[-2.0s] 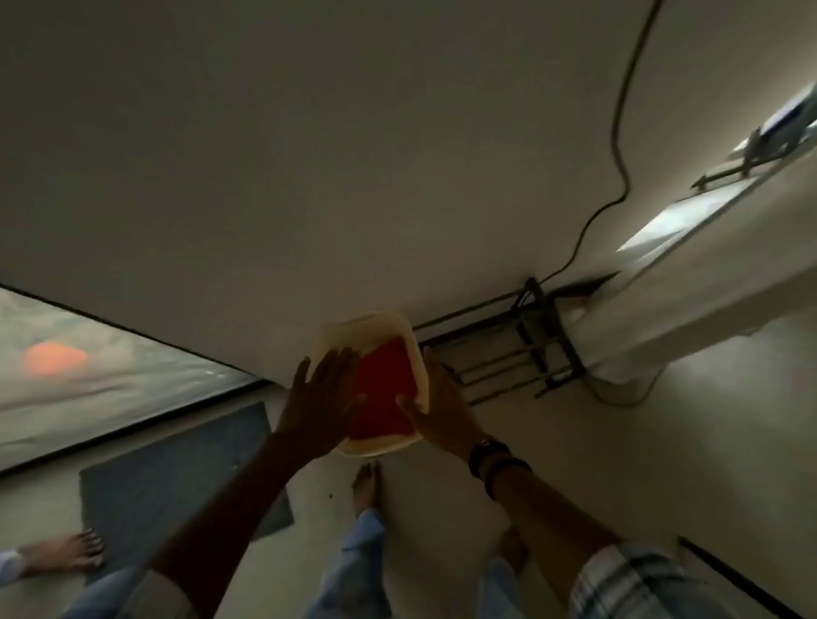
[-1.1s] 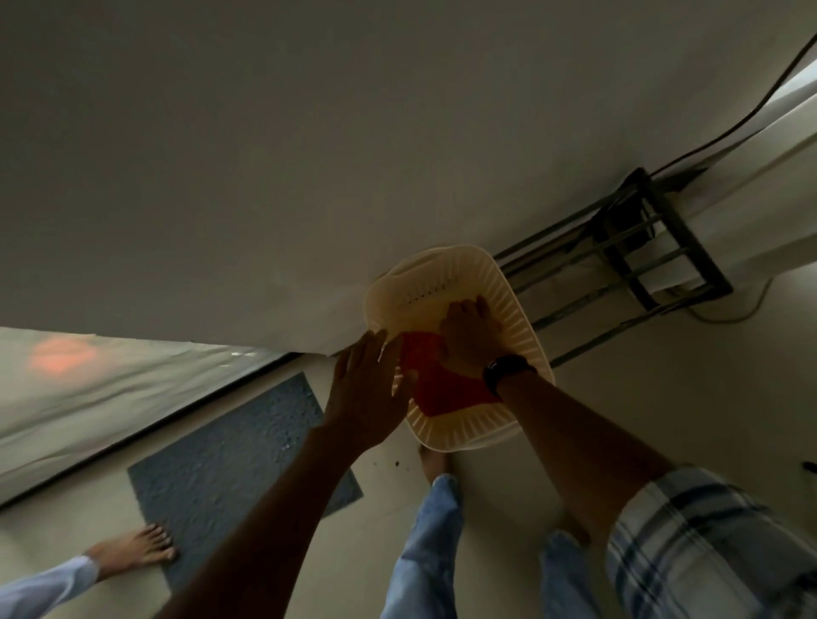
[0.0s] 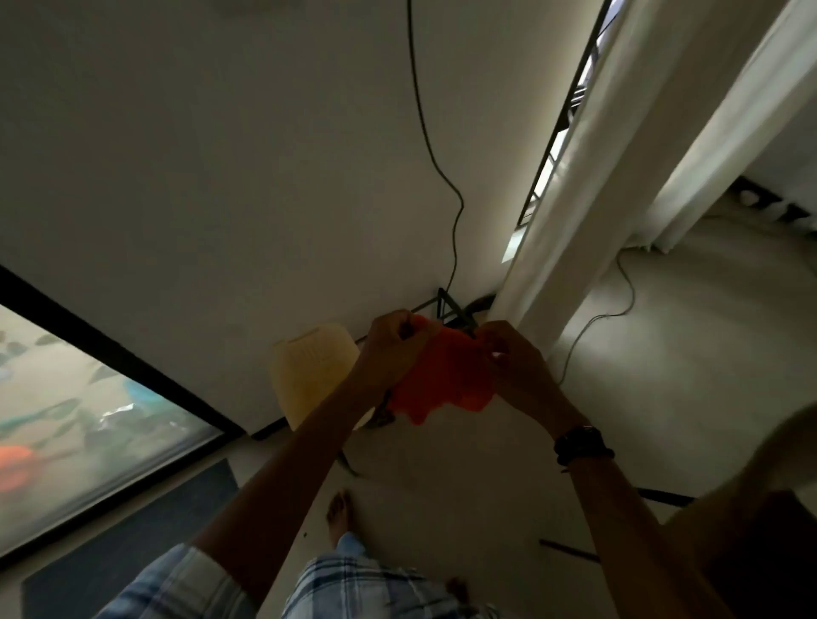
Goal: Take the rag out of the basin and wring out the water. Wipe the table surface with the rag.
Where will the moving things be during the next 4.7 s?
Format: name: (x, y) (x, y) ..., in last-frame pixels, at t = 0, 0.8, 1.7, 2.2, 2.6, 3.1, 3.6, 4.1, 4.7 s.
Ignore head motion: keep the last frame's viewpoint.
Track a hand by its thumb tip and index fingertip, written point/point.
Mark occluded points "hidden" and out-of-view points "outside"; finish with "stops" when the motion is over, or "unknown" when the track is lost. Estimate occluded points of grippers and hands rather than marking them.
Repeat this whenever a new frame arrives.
red rag: (444, 370) (559, 401) (657, 393) (635, 425) (661, 473) (678, 491) (759, 586) outside outside
left hand: (438, 320)/(429, 333) (578, 347)/(544, 338) (523, 379)/(521, 387) (608, 370)/(618, 373) (690, 444)/(695, 436) (710, 448)/(710, 445) (736, 541)/(695, 505) outside outside
right hand: (480, 352)/(473, 340) (604, 370)/(597, 366) outside (720, 409)/(724, 406) (699, 431)/(693, 424) (720, 469)/(713, 443) outside outside outside

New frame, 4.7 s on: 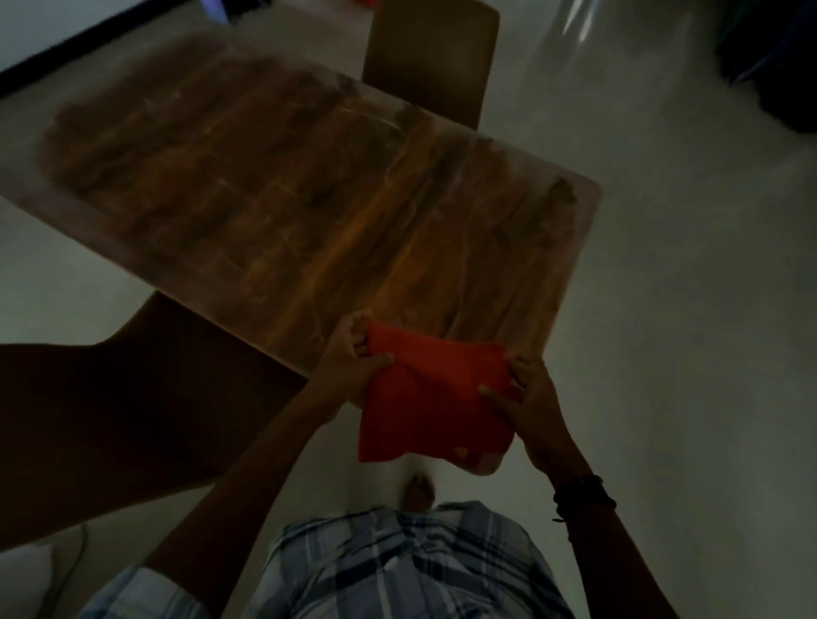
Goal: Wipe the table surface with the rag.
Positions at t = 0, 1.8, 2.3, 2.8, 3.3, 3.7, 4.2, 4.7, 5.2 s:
red rag: (434, 396) (473, 409) (511, 343) (454, 420) (439, 391) (498, 383) (470, 410) (513, 319) (488, 364)
left hand: (392, 357)/(370, 311) (412, 368)/(415, 305) (413, 367)/(418, 308) (388, 384)/(417, 309) (409, 356)/(419, 309) (411, 352)/(420, 309) (416, 345)/(422, 307) (423, 347)/(421, 308) (426, 284)/(427, 270)
right hand: (478, 386)/(492, 364) (437, 384)/(491, 383) (481, 326)/(504, 311) (427, 417)/(441, 388) (412, 388)/(426, 363) (474, 367)/(496, 346) (443, 401)/(466, 377) (486, 298)/(511, 284) (464, 356)/(483, 333)

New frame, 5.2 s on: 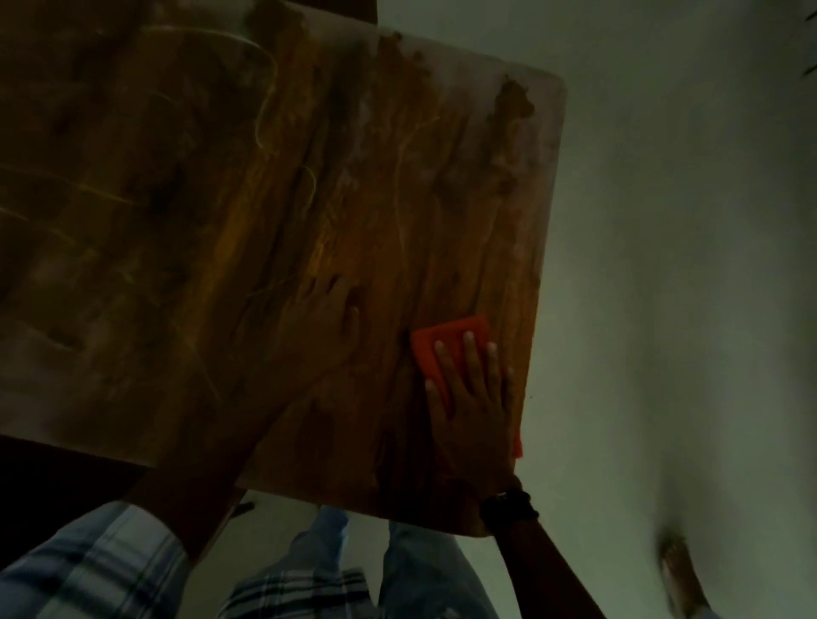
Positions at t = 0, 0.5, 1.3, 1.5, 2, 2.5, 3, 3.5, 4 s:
red rag: (466, 389) (523, 228) (517, 196) (446, 239) (488, 213) (470, 230) (510, 122) (535, 194) (547, 133)
left hand: (357, 304)/(354, 279) (380, 198)/(363, 159) (381, 176)/(369, 156) (380, 172)/(371, 156) (375, 172)/(370, 153) (394, 159)/(378, 152) (451, 176)/(423, 95) stops
right hand: (434, 387)/(450, 345) (494, 206)/(512, 183) (482, 179)/(498, 157) (410, 237)/(417, 203) (460, 198)/(469, 169) (437, 229)/(438, 196) (484, 98)/(497, 78) (509, 176)/(525, 153) (528, 102)/(545, 87)

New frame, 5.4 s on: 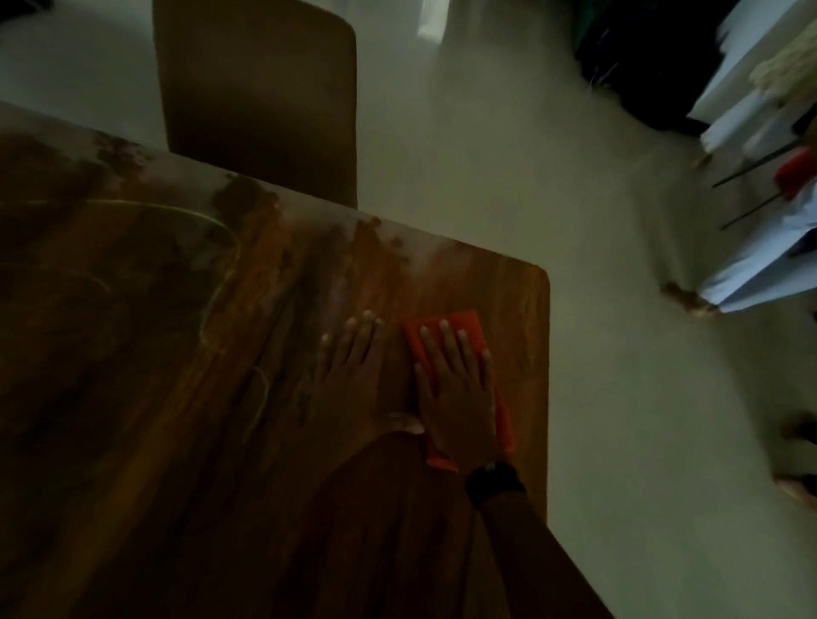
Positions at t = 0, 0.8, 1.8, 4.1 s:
red rag: (457, 388) (422, 429) (427, 484) outside
left hand: (436, 424)/(379, 318) (354, 503)/(334, 371) (328, 522)/(333, 374) outside/(278, 588)
right hand: (422, 366)/(427, 331) (376, 425)/(379, 380) (381, 467)/(394, 416) outside

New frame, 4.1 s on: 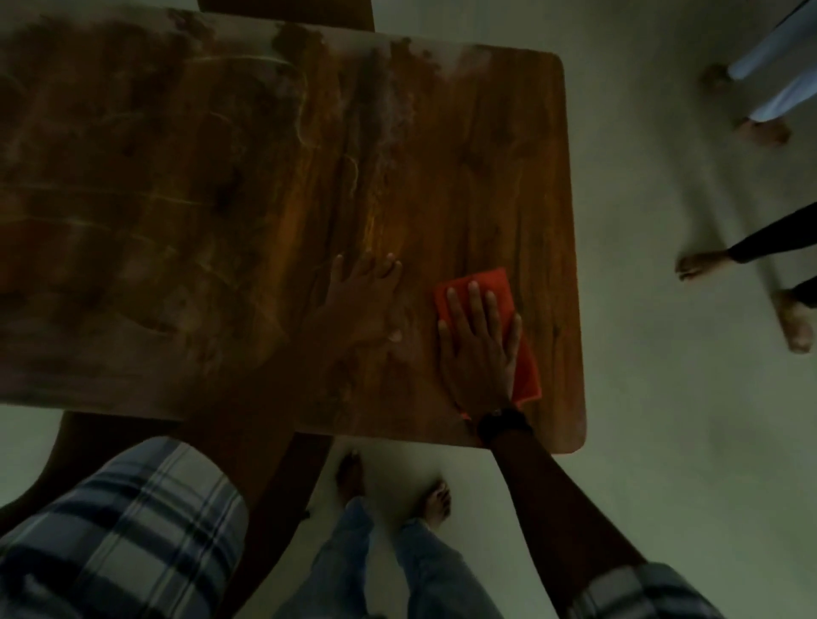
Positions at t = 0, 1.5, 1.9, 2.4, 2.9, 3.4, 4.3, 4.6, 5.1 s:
red rag: (486, 342) (459, 342) (465, 279) (468, 250) (466, 147) (486, 147) (504, 89) (450, 73) (456, 95)
left hand: (404, 332)/(400, 256) (370, 312)/(378, 261) (392, 274)/(391, 221) (402, 206)/(391, 128) (406, 201)/(395, 132) (409, 160)/(394, 100) stops
right hand: (446, 327)/(461, 291) (423, 327)/(440, 292) (430, 268)/(448, 237) (433, 243)/(451, 212) (436, 135)/(452, 111) (457, 128)/(476, 106) (480, 71)/(500, 47) (421, 62)/(431, 38) (429, 79)/(439, 57)

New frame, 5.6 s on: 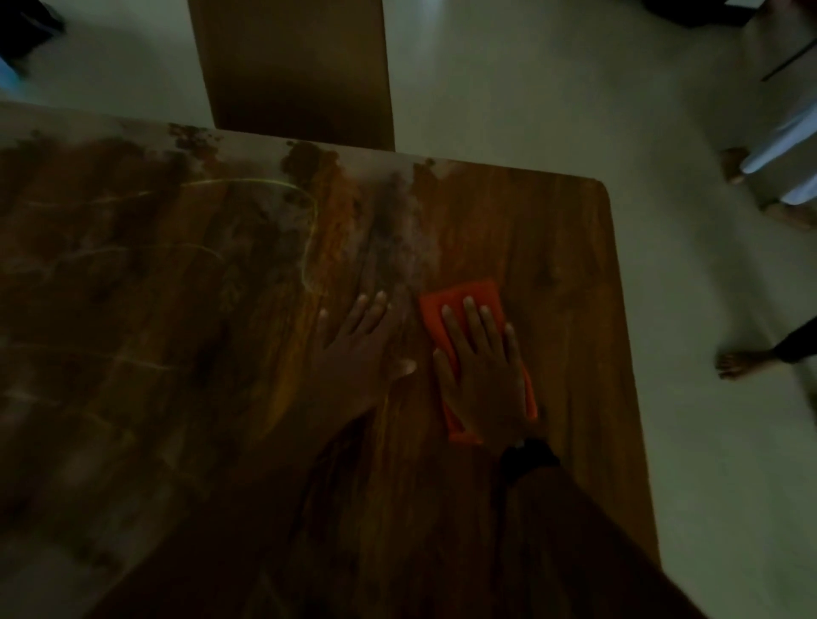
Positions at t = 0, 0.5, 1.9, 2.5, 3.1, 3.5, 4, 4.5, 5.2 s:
red rag: (476, 361) (472, 316) (460, 587) (453, 498) (451, 533) outside (447, 487) (445, 486) (461, 411)
left hand: (423, 352)/(395, 296) (393, 427)/(379, 340) (384, 561)/(382, 462) (376, 558)/(381, 462) (378, 554)/(381, 460) (374, 549)/(384, 463) (366, 520)/(372, 451) (371, 397)/(323, 305) (383, 324)/(358, 246)
right hand: (440, 351)/(451, 312) (438, 301)/(450, 266) (412, 581)/(436, 513) (410, 488)/(438, 436) (409, 514)/(440, 462) outside/(407, 580) (408, 470)/(439, 425) (405, 475)/(430, 427) (422, 404)/(439, 361)

